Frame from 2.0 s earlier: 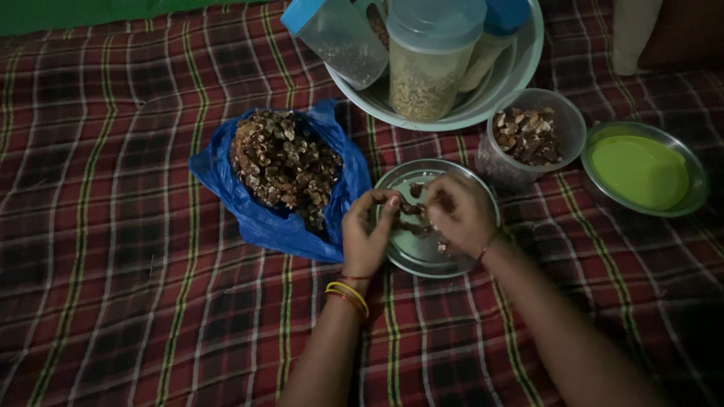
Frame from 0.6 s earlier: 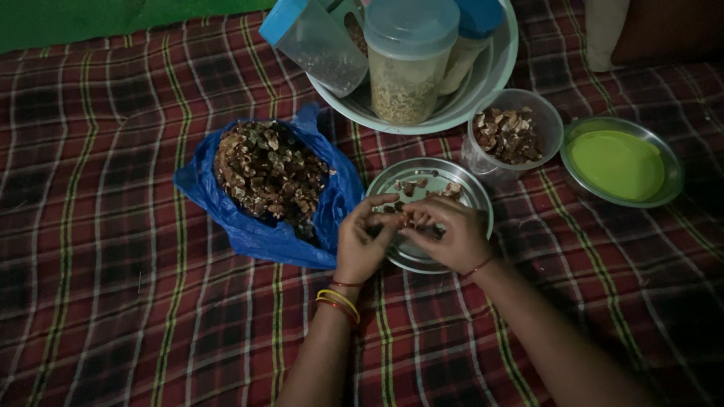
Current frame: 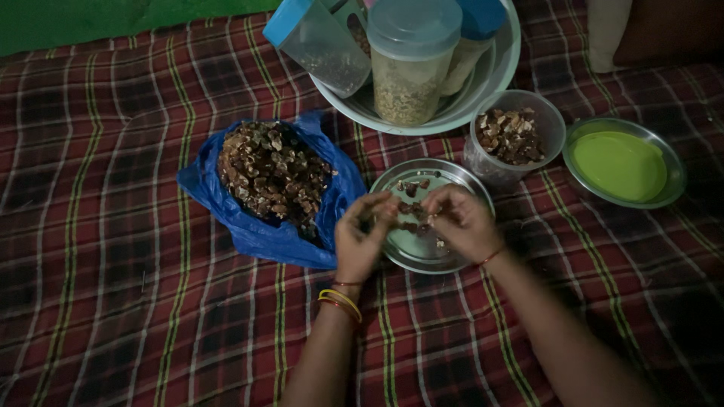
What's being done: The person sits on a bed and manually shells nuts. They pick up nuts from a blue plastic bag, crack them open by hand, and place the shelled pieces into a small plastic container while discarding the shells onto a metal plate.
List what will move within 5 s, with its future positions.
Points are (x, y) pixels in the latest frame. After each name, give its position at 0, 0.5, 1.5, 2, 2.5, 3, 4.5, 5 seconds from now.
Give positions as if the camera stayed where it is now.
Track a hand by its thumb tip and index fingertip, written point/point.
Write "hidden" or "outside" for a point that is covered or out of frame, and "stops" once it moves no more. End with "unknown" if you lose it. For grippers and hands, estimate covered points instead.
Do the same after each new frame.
left hand: (392, 212)/(388, 197) (358, 196)/(355, 187) (416, 224)/(397, 186) (378, 206)/(372, 189) (384, 209)/(380, 195) (417, 230)/(403, 197) (369, 198)/(368, 192) (366, 196)/(369, 192)
right hand: (431, 218)/(428, 209) (474, 189)/(483, 185) (432, 191)/(430, 185) (458, 207)/(459, 198) (437, 206)/(431, 198) (420, 212)/(423, 205) (463, 205)/(450, 189) (454, 234)/(462, 201)

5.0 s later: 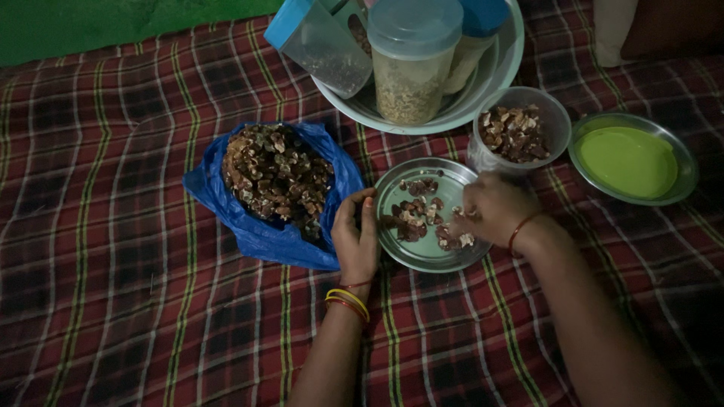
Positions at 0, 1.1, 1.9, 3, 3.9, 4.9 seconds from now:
handful of brown and white nut pieces: (458, 226) (521, 130) hidden hidden hidden hidden
small clump of brown nut pieces: (417, 190) (417, 190) (416, 203) (506, 126) hidden hidden
left hand: (368, 198)/(372, 194) (383, 203)/(379, 198) (382, 203)/(380, 197) (380, 202)/(378, 197) (386, 206)/(385, 199) (385, 206)/(383, 198)
right hand: (457, 235)/(465, 202) (505, 145)/(512, 121) (434, 213)/(411, 192) (504, 140)/(524, 108) (436, 185)/(423, 172) (502, 137)/(507, 121)

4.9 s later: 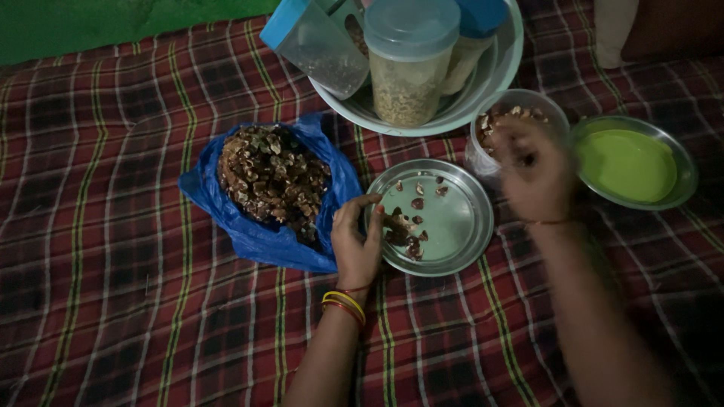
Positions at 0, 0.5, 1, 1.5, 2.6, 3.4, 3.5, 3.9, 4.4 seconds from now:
long brown and tan nut piece: (394, 226) (394, 226) (394, 226) (394, 226) (394, 226) (394, 226) (394, 226) (394, 226) (413, 198)
left hand: (379, 207)/(377, 199) (379, 209)/(377, 200) (379, 208)/(375, 200) (403, 221)/(392, 208) (387, 208)/(378, 200) (342, 203)/(345, 193) (344, 206)/(350, 197) (349, 204)/(355, 196) (359, 206)/(362, 204)
right hand: (496, 139)/(501, 123) (430, 206)/(413, 191) (422, 203)/(415, 194) (406, 213)/(399, 188) (414, 215)/(414, 205) (396, 230)/(394, 212) (398, 231)/(395, 222) (421, 203)/(427, 190) (425, 200)/(422, 195)

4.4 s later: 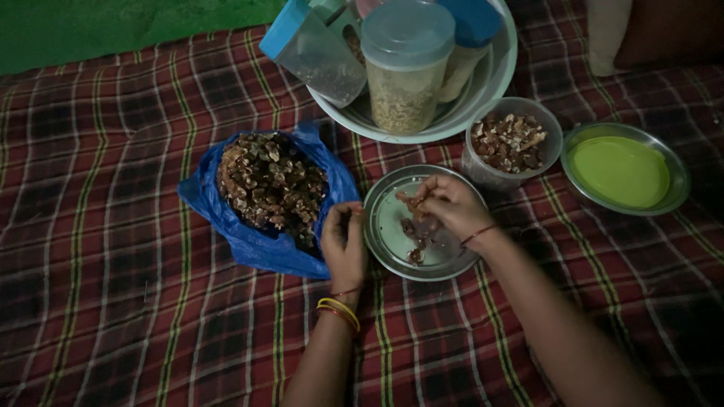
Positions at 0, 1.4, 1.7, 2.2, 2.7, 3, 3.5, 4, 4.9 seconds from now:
long brown and tan nut piece: (411, 202) (404, 197) (408, 205) (480, 138) (503, 151) stops
left hand: (357, 210)/(360, 209) (375, 211)/(372, 207) (374, 212)/(370, 208) (416, 248)/(409, 240) (406, 237)/(405, 220) (407, 236)/(402, 229) (395, 224)/(390, 206) (385, 216)/(378, 197) (361, 206)/(367, 198)
right hand: (422, 204)/(420, 199) (415, 208)/(406, 190) (418, 213)/(414, 202) (482, 146)/(480, 134) (520, 143)/(520, 117) (473, 151)/(472, 136) (415, 210)/(407, 203) (403, 231)/(402, 222) (474, 150)/(468, 142)

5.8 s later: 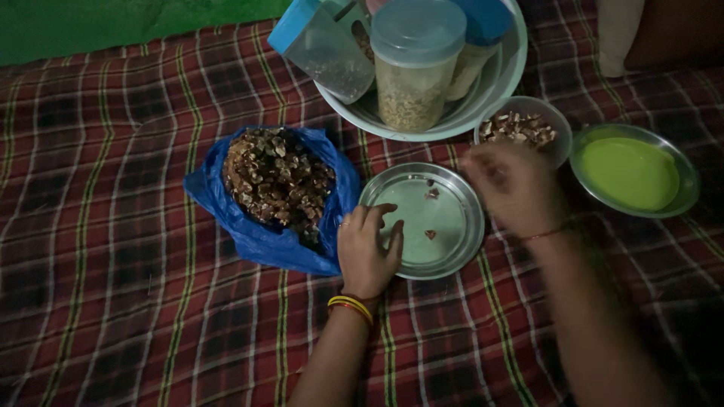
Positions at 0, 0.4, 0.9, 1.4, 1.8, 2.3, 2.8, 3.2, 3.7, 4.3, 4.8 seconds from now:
small brown nut piece: (430, 234) (430, 234) (430, 234) (430, 234) (430, 234) (430, 234) (436, 228) (439, 225) (430, 207) (423, 213) (418, 210)
small brown nut piece: (433, 193) (429, 195) (426, 196) (402, 212) (408, 210) (417, 208) hidden hidden hidden hidden hidden
left hand: (400, 226)/(393, 208) (402, 219)/(394, 206) (403, 220)/(397, 203) (394, 215)/(395, 205) (371, 198)/(381, 189) (368, 203)/(391, 187) (372, 204)/(383, 184) (352, 203)/(351, 184) (399, 213)/(393, 193) (419, 225)/(412, 210) (414, 224)/(409, 209)
right hand: (470, 168)/(475, 160) (439, 198)/(434, 194) (428, 199)/(425, 191) (414, 211)/(406, 204) (456, 172)/(451, 157) (437, 197)/(434, 180) (418, 208)/(411, 196) (434, 228)/(440, 213) (434, 210)/(423, 198) (426, 205)/(420, 190) (421, 216)/(417, 210)

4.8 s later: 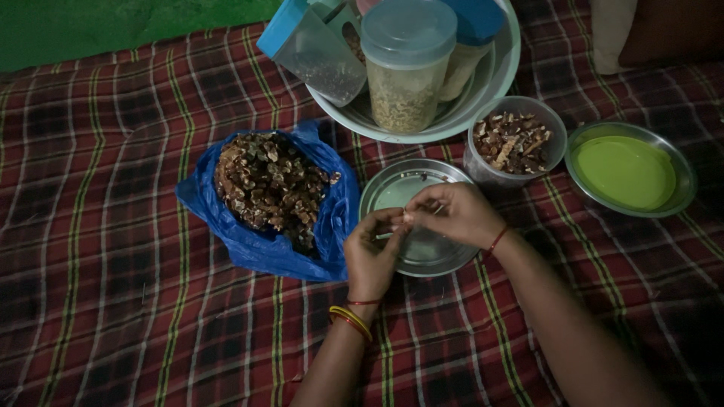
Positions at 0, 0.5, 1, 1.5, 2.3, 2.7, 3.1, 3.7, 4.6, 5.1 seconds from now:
left hand: (406, 227)/(401, 211) (404, 223)/(402, 211) (404, 225)/(398, 209) (400, 225)/(395, 211) (389, 223)/(389, 216) (385, 216)/(388, 210) (365, 210)/(384, 222) (381, 213)/(384, 213) (375, 212)/(375, 195) (390, 216)/(388, 204)
right hand: (413, 218)/(409, 211) (415, 217)/(406, 209) (415, 218)/(408, 212) (413, 225)/(404, 212) (398, 225)/(398, 213) (406, 213)/(400, 206) (404, 211)/(396, 207) (400, 216)/(395, 208) (415, 214)/(408, 205) (402, 208)/(399, 208)

